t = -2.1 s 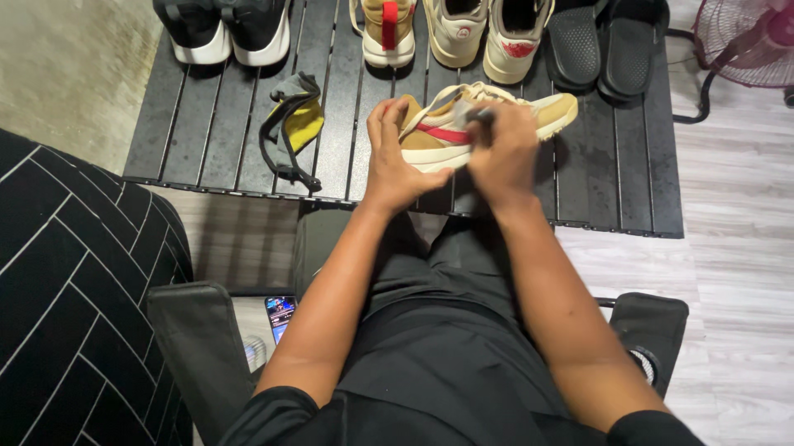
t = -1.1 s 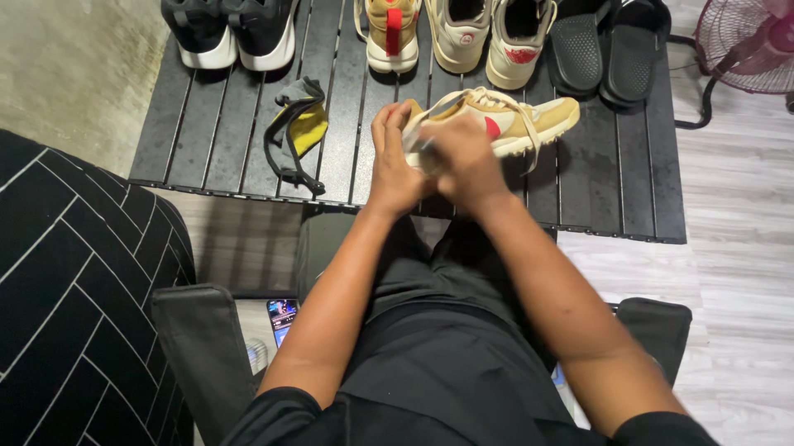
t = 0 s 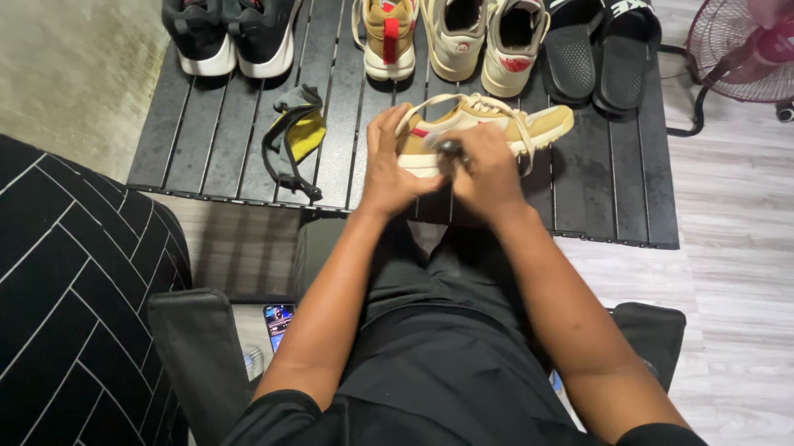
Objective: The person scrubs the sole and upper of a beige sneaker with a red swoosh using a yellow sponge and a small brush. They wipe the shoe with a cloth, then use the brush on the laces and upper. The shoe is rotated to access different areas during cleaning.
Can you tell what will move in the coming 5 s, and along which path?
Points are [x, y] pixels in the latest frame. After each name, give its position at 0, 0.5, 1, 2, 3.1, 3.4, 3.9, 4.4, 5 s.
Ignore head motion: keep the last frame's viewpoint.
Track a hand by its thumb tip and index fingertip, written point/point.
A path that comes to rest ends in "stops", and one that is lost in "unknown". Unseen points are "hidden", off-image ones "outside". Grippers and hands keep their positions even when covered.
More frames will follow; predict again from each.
beige sneaker with red swoosh: [479, 131] [443, 119] [415, 119] [420, 126] stops
small black-handled brush: [447, 147] [417, 135] [441, 140] [358, 97] [355, 94] [349, 98] [398, 123] [355, 104] [357, 107]
left hand: [448, 176]/[407, 105] [424, 151]/[421, 120] [426, 142]/[425, 123] [368, 114]/[368, 95] [364, 98]/[360, 82] [363, 115]/[360, 100] [383, 128]/[387, 107] [364, 119]/[363, 103] [375, 123]/[375, 103]
right hand: [454, 151]/[449, 134] [424, 155]/[420, 128] [443, 158]/[457, 114] [427, 161]/[455, 123] [430, 154]/[451, 127] stops

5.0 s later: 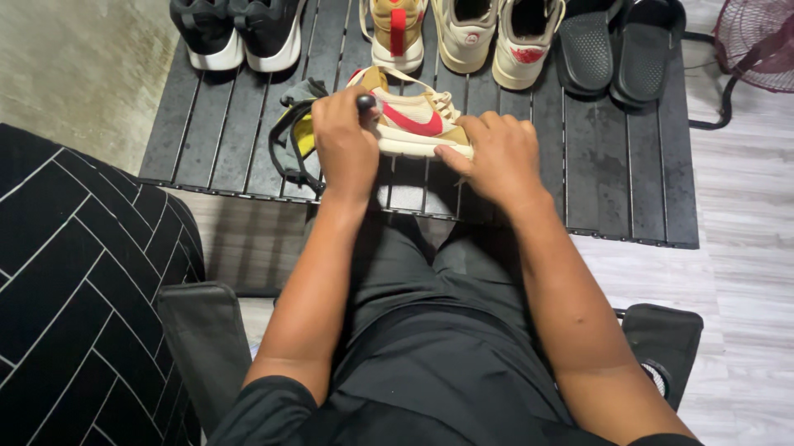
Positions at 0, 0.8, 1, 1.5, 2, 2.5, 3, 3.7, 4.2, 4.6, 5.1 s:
small black-handled brush: [367, 104] [402, 120] [356, 98] [396, 129] [361, 105] [411, 124] [372, 104] [380, 101] [408, 104] [370, 87] [403, 132]
left hand: [385, 120]/[385, 100] [380, 123]/[389, 107] [373, 119]/[379, 104] [383, 134]/[386, 117] [365, 127]/[375, 107] [396, 131]/[408, 109] [377, 121]/[380, 102] [384, 112]/[391, 95] [394, 107]/[408, 95] [385, 102]/[390, 88] [379, 128]/[381, 109]

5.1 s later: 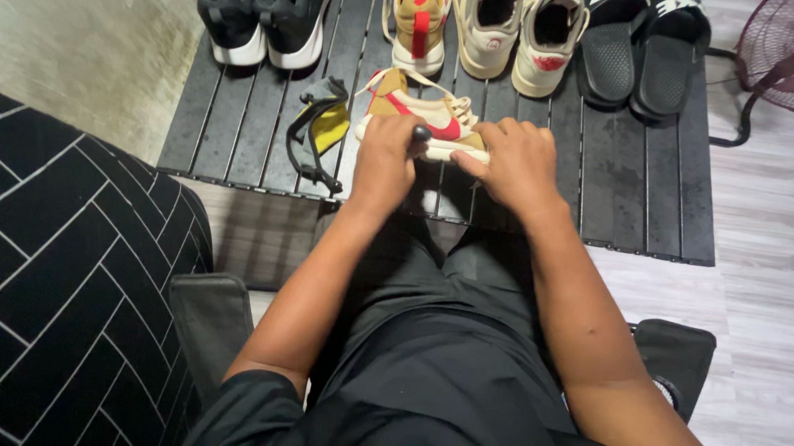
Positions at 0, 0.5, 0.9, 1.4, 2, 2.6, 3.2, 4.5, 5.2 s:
beige sneaker with red swoosh: [444, 129] [447, 126] [444, 133] [446, 115] [462, 121] [464, 122] [459, 115] [456, 119] [454, 123]
small black-handled brush: [421, 135] [382, 119] [443, 116] [461, 126] [476, 127] [502, 110] [470, 114] [463, 125] [475, 107]
left hand: [397, 130]/[401, 112] [384, 136]/[395, 118] [441, 141]/[436, 123] [427, 113]/[428, 87] [458, 142]/[450, 78] [462, 145]/[457, 119] [456, 132]/[444, 94] [454, 147]/[433, 78] [457, 149]/[434, 79]
right hand: [456, 156]/[478, 132] [458, 155]/[479, 130] [461, 165]/[473, 113] [462, 139]/[480, 120] [489, 126]/[508, 129] [504, 112]/[520, 113] [475, 118]/[490, 112] [469, 136]/[466, 112] [461, 134]/[465, 112]

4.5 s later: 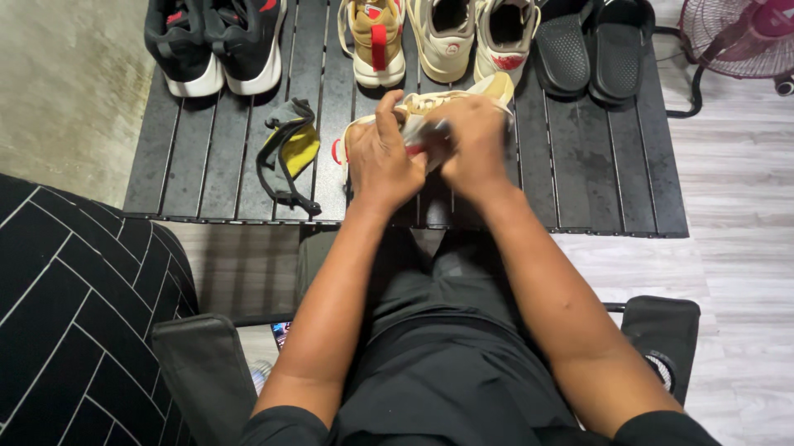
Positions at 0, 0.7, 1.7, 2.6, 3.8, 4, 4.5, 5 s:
beige sneaker with red swoosh: [422, 126] [421, 130] [440, 138] stops
small black-handled brush: [429, 131] [439, 113] [529, 102] [483, 143] [458, 121] [526, 103] [495, 126] [487, 146]
left hand: [424, 153]/[394, 89] [427, 155]/[395, 89] [439, 160]/[438, 130] stops
right hand: [438, 141]/[430, 118] [429, 141]/[430, 118] [504, 122]/[520, 122] [500, 149]/[492, 131] [483, 131]/[485, 117] [506, 120]/[520, 115] [495, 139]/[499, 124] [504, 142]/[497, 126]

